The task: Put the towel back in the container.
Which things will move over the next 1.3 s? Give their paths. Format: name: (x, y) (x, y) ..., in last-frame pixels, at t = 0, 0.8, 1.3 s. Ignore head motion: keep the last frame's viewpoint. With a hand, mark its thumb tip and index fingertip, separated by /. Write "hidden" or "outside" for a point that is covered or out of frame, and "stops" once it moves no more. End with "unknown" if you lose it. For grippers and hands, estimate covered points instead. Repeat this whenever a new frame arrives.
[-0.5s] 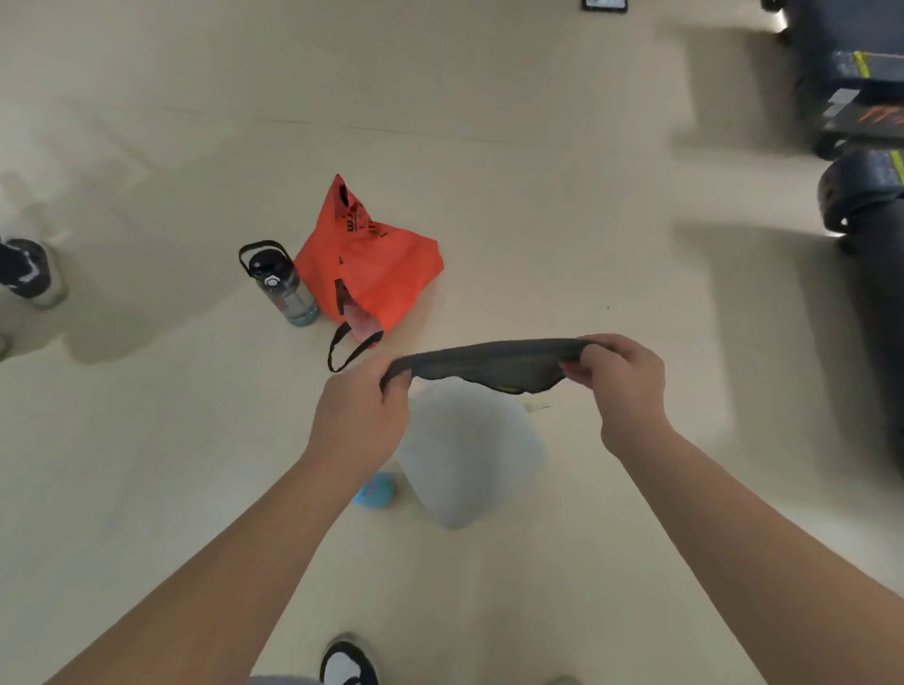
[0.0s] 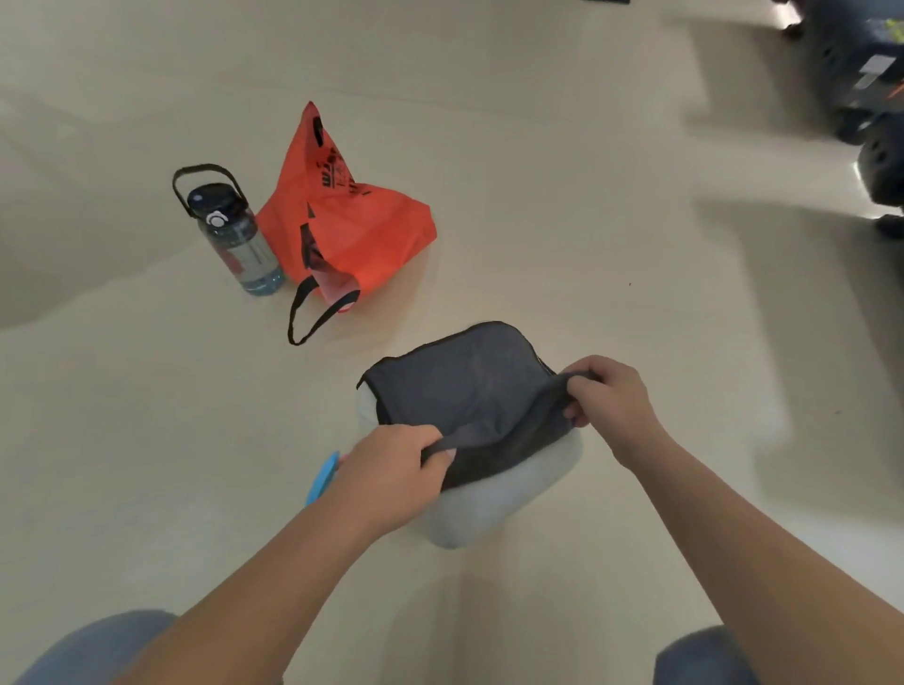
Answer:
dark gray towel: (473, 403) (475, 441) (459, 438)
left hand: (448, 447)/(422, 471) (399, 420)/(390, 413) (418, 468)/(401, 482)
right hand: (585, 397)/(563, 390) (557, 380)/(555, 364) (533, 415)/(542, 392)

